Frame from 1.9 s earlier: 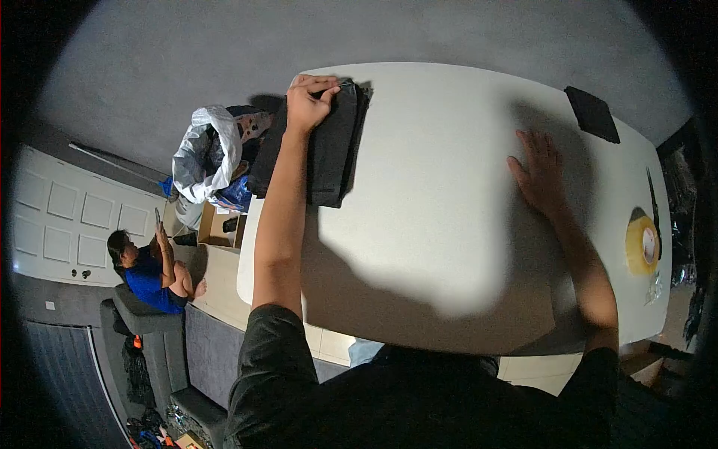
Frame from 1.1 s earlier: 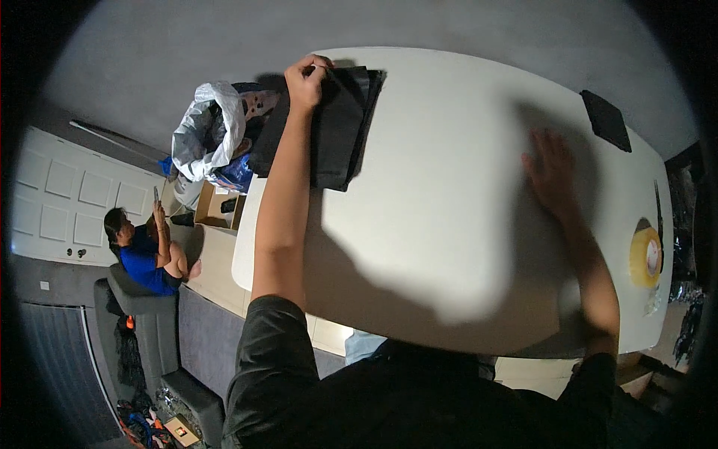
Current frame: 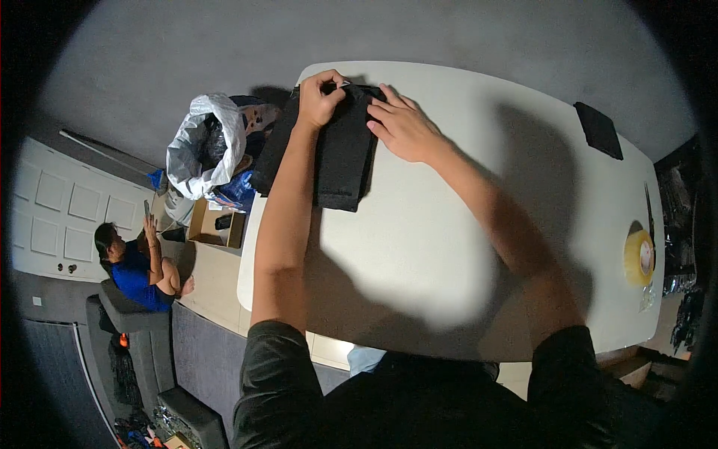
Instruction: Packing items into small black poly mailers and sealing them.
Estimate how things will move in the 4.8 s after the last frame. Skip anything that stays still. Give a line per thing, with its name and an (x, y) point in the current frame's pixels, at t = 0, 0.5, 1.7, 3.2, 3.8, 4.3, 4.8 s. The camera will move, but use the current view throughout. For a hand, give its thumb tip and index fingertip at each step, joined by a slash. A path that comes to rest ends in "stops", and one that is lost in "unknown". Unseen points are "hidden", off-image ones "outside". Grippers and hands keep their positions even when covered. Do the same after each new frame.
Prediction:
black poly mailer: (328, 146) (321, 145) (485, 186) (485, 189) (515, 197) (517, 190) (515, 180)
left hand: (340, 91)/(339, 84) (329, 83)/(335, 73) (477, 112)/(469, 111) (447, 194)/(467, 194) (464, 204)/(472, 174) (455, 210)/(469, 192) (458, 232)/(472, 189)
right hand: (374, 123)/(371, 107) (380, 122)/(372, 103) (522, 209)/(526, 209) (491, 212)/(491, 189) (492, 210)/(490, 197) (505, 210)/(489, 203) (469, 210)/(469, 201)

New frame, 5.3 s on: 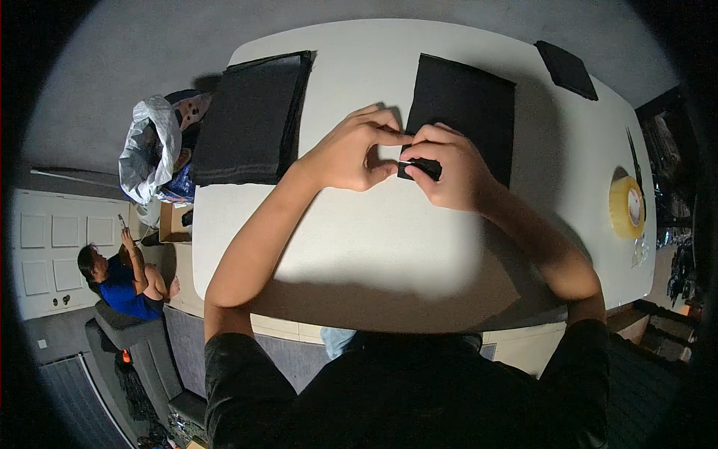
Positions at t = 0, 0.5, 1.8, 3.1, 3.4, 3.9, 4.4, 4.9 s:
black poly mailer: (462, 123) (461, 123) (462, 122) (463, 139) (467, 139) (521, 161) (519, 165) (416, 118)
left hand: (390, 170)/(412, 144) (389, 172)/(412, 145) (392, 173)/(408, 145) (389, 169)/(411, 142) (381, 164)/(408, 138) (383, 159)/(413, 136) (544, 232)/(554, 194) (439, 183)/(453, 134)
right hand: (411, 171)/(410, 160) (411, 171)/(410, 164) (412, 177)/(417, 173) (484, 263)/(488, 260) (525, 287)/(533, 285) (584, 299)/(586, 285) (572, 305)/(572, 296) (560, 220)/(557, 217)

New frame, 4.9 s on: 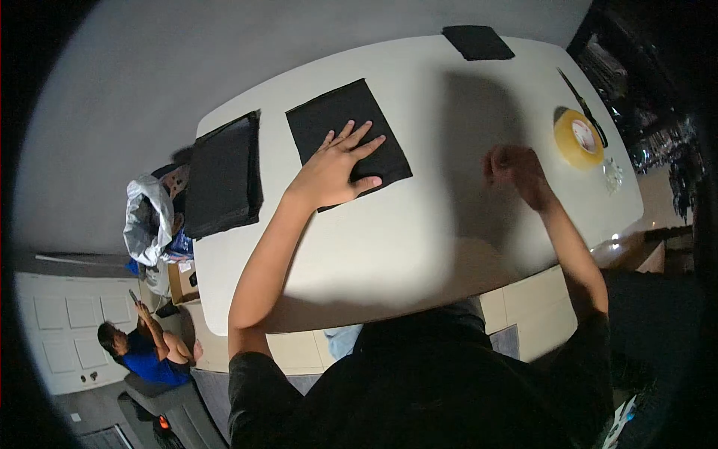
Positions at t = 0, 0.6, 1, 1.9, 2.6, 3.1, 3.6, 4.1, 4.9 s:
black poly mailer: (347, 139) (331, 137) (332, 142) (331, 144) (330, 143) (331, 140) (332, 147) (331, 138) (327, 146)
left hand: (383, 185)/(383, 141) (358, 190)/(348, 156) (358, 198)/(347, 159) (351, 201)/(348, 164) (347, 197)/(343, 179) (342, 197)/(348, 166) (316, 211)/(319, 174) (317, 207)/(310, 175) (326, 205)/(314, 155)
right hand: (500, 177)/(499, 176) (485, 96)/(488, 76) (410, 157)/(390, 132) (388, 182)/(388, 177) (389, 187)/(378, 171) (384, 173)/(379, 159) (398, 179)/(380, 159) (400, 172)/(393, 153) (391, 146)/(385, 128)

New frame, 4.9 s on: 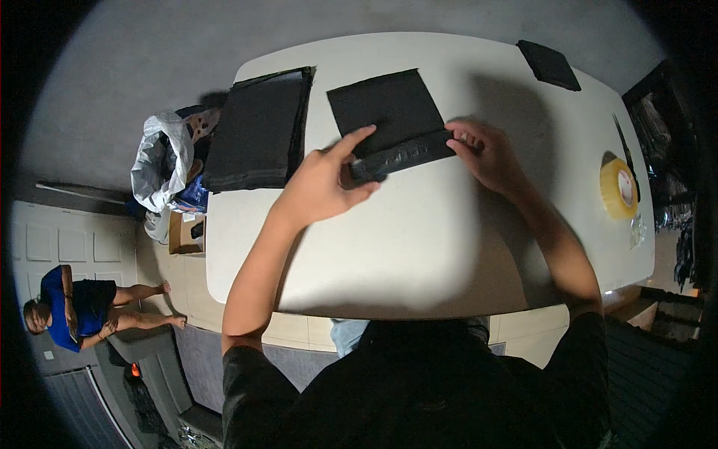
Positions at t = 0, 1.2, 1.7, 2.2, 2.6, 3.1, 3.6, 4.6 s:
black poly mailer: (388, 125) (434, 194) (430, 194) (430, 194) (429, 197) (424, 201) (422, 203) (422, 211)
left hand: (374, 186)/(374, 130) (408, 168)/(408, 146) (394, 151)/(387, 119) (388, 154)/(378, 133) (390, 160)/(381, 135) (390, 160)/(385, 134) (386, 165)/(383, 140) (385, 162)/(406, 132)
right hand: (452, 143)/(451, 122) (466, 156)/(462, 112) (471, 155)/(467, 115) (475, 155)/(469, 118) (472, 155)/(465, 123) (474, 156)/(465, 120) (470, 151)/(462, 113) (471, 159)/(463, 129)

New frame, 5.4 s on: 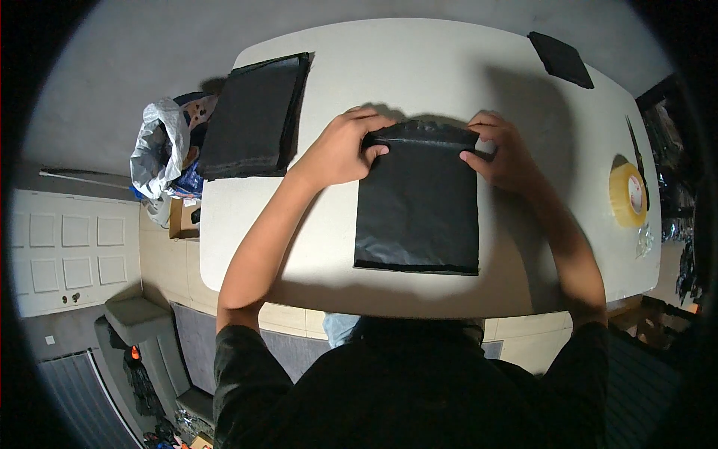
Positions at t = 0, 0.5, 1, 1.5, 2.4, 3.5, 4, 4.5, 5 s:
black poly mailer: (417, 200) (418, 205) (417, 207) (416, 207) (421, 200) (425, 197) (414, 185) (404, 187) (404, 183)
left hand: (383, 148)/(400, 124) (380, 152)/(398, 139) (363, 160)/(400, 144) (364, 175)/(399, 149) (357, 185)/(371, 142) (364, 177)/(389, 143) (347, 156)/(373, 121) (330, 158)/(360, 133) (328, 155)/(355, 133)
right hand: (466, 154)/(466, 133) (464, 155)/(460, 141) (473, 162)/(463, 152) (458, 156)/(470, 155) (403, 209)/(411, 151) (441, 199)/(446, 136) (452, 168)/(453, 117) (457, 160)/(445, 136) (453, 149)/(442, 130)

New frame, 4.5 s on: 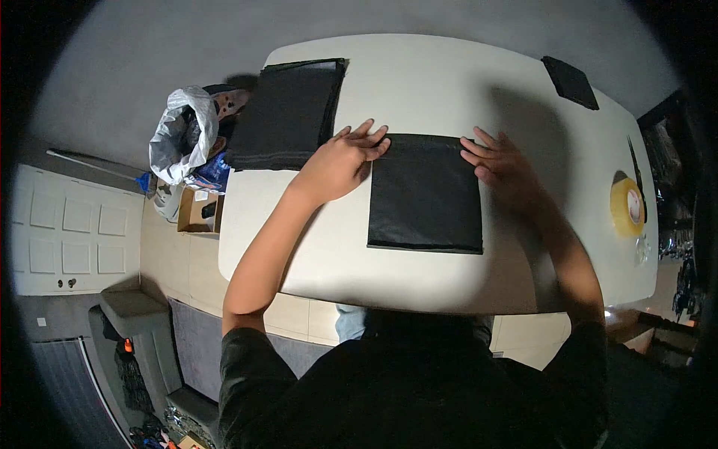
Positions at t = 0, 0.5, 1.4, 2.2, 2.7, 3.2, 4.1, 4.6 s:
black poly mailer: (425, 193) (427, 190) (413, 167) (404, 154) (415, 141) (413, 151) stops
camouflage fabric item in clear plastic: hidden hidden hidden (200, 125) (200, 125) (201, 125) (211, 64) (421, 79)
left hand: (360, 160)/(389, 139) (359, 156)/(386, 137) (402, 200)/(408, 184) (413, 190)/(410, 182) (159, 109)/(170, 104) (198, 137)/(194, 141) (176, 63)/(183, 51) outside
right hand: (476, 169)/(466, 148) (473, 159)/(463, 141) (427, 179)/(437, 157) (477, 184)/(475, 173) (453, 148)/(452, 125) (446, 148)/(444, 127) (441, 149)/(439, 120) (490, 86)/(475, 77)

